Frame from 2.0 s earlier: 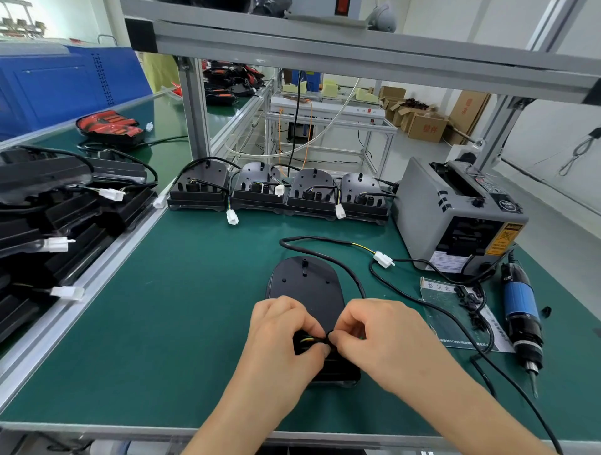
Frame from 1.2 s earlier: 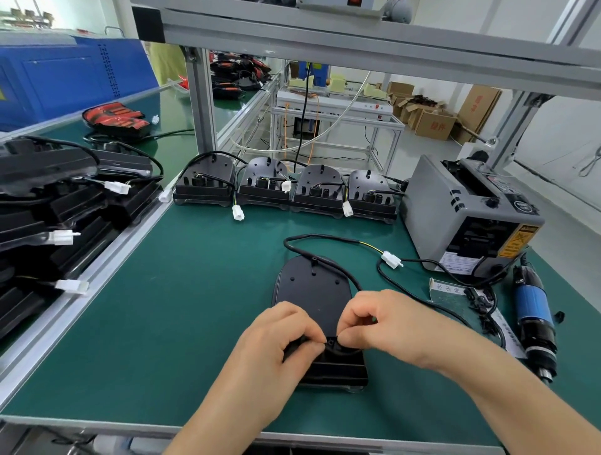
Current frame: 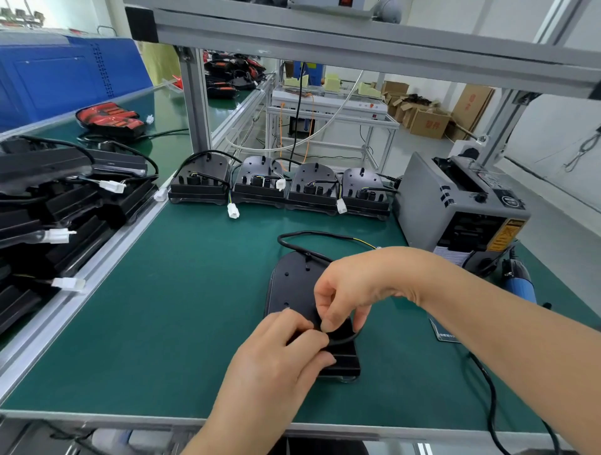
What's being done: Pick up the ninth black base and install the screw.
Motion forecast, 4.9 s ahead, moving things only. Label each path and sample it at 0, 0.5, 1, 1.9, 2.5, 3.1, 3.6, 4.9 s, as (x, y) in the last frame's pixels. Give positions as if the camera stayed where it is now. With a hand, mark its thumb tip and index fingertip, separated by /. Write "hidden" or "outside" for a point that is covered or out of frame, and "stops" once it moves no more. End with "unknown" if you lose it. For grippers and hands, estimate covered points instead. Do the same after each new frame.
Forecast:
blue and black electric screwdriver: (519, 286) (519, 286) (519, 286) (519, 286) (524, 315) (572, 285) (449, 223) (384, 196)
right hand: (320, 327)/(324, 321) (322, 328)/(323, 321) (318, 320)/(322, 321) (354, 262)/(362, 276) (489, 296)/(515, 300) (540, 246)/(520, 270) (444, 175)/(427, 191) (367, 169)/(353, 168)

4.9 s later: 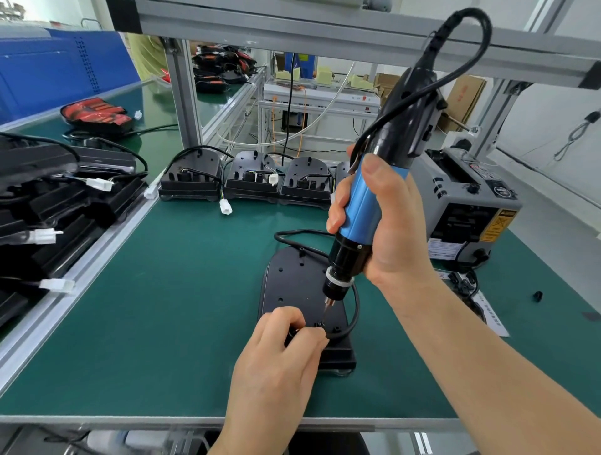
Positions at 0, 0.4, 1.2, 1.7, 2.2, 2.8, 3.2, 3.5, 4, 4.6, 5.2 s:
blue and black electric screwdriver: (374, 188) (371, 189) (355, 186) (356, 189) (487, 164) (539, 264) (513, 296) (510, 297) (509, 291) stops
left hand: (318, 335)/(314, 339) (315, 336)/(314, 336) (318, 336)/(315, 333) (320, 333)/(315, 335) (328, 329)/(324, 329) stops
right hand: (358, 161)/(345, 161) (352, 164)/(341, 160) (329, 167)/(322, 176) (333, 164)/(318, 163) (469, 124)/(462, 145) (525, 231)/(527, 245) (484, 258)/(508, 271) (479, 263)/(510, 273) (487, 231)/(481, 237) (464, 223)/(470, 227) (448, 231)/(457, 235)

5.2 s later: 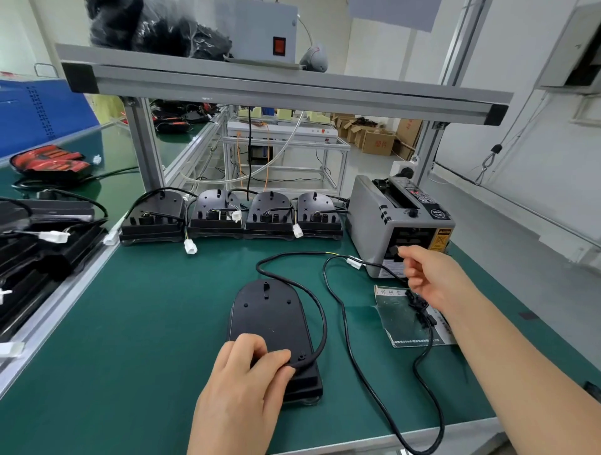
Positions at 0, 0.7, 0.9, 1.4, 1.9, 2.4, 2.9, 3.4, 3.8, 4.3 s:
black plastic base with cable: (274, 335) (272, 348) stops
left hand: (291, 367)/(290, 362) (225, 324)/(236, 306) (227, 326)/(237, 309) (226, 326)/(235, 306) (226, 325)/(234, 304) (234, 323)/(235, 307) (239, 326)/(238, 306) (231, 323)/(239, 308) (246, 315)/(234, 301) (243, 323)/(239, 303)
right hand: (396, 252)/(404, 255) (241, 325)/(243, 325) (243, 329)/(245, 329) (244, 327)/(249, 334) (245, 327)/(250, 332) (246, 326)/(250, 333) (245, 327)/(250, 329) (257, 316)/(249, 318) (268, 311)/(251, 319) (269, 310)/(251, 319)

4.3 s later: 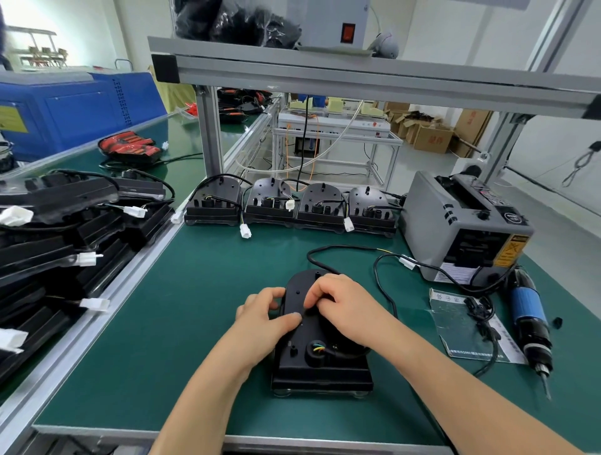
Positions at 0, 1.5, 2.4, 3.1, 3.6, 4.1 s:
black plastic base with cable: (319, 335) (333, 333) (354, 250) (322, 262) (286, 273) (178, 175)
left hand: (295, 310)/(292, 289) (276, 262)/(280, 242) (300, 264)/(317, 275) (295, 286)/(317, 303) (282, 292)/(288, 304) (179, 198)/(193, 206)
right hand: (321, 300)/(304, 307) (328, 275)/(333, 276) (372, 203)/(372, 209) (324, 222)/(328, 230) (304, 266)/(315, 255) (299, 250)/(298, 243)

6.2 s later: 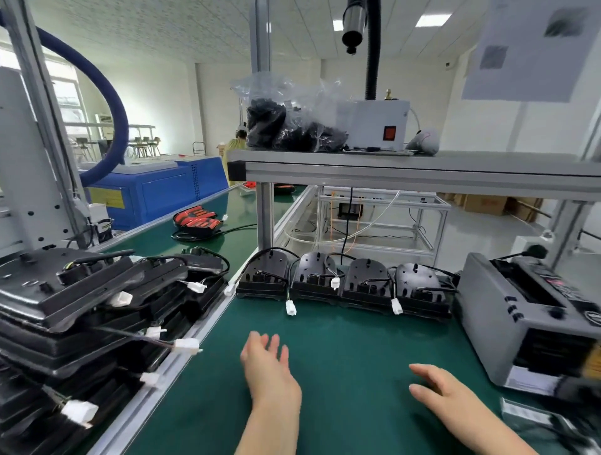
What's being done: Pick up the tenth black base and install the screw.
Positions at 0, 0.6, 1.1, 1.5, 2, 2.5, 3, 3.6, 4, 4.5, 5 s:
black plastic base with cable: (368, 284) (372, 282) (375, 282) (379, 280) (381, 329) (397, 405) (396, 423) (380, 419) (369, 412) stops
left hand: (255, 337)/(260, 335) (367, 307)/(366, 266) (372, 299)/(371, 274) (377, 294)/(368, 264) (384, 358)/(372, 284) (398, 453)/(385, 349) outside/(383, 402) outside/(384, 442) outside/(387, 424) (373, 451)/(381, 447) (373, 454)/(381, 454)
right hand: (408, 383)/(405, 361) (422, 435)/(423, 405) (414, 439)/(419, 405) (421, 385)/(416, 367) (423, 384)/(419, 376) (426, 394)/(420, 350) (417, 430)/(410, 417) (413, 444)/(410, 439) (401, 439)/(390, 432) (411, 436)/(400, 431) (569, 413)/(540, 397)

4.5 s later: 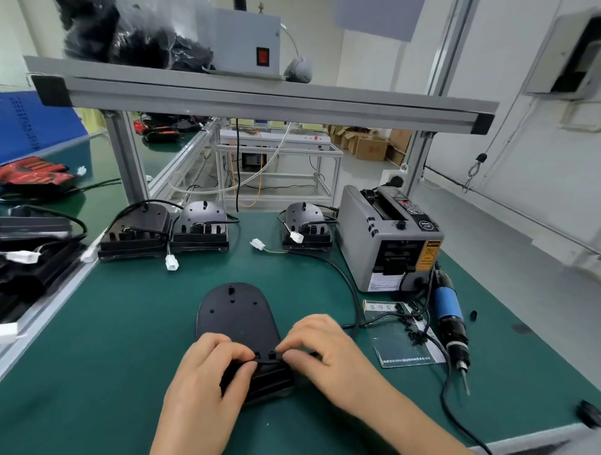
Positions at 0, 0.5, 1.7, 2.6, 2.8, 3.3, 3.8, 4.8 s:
right hand: (284, 351)/(275, 349) (407, 299)/(390, 293) (399, 304)/(389, 307) (397, 299)/(382, 300) (399, 303)/(383, 306) (401, 310)/(394, 312) (403, 310)/(392, 312) (398, 309)/(398, 311)

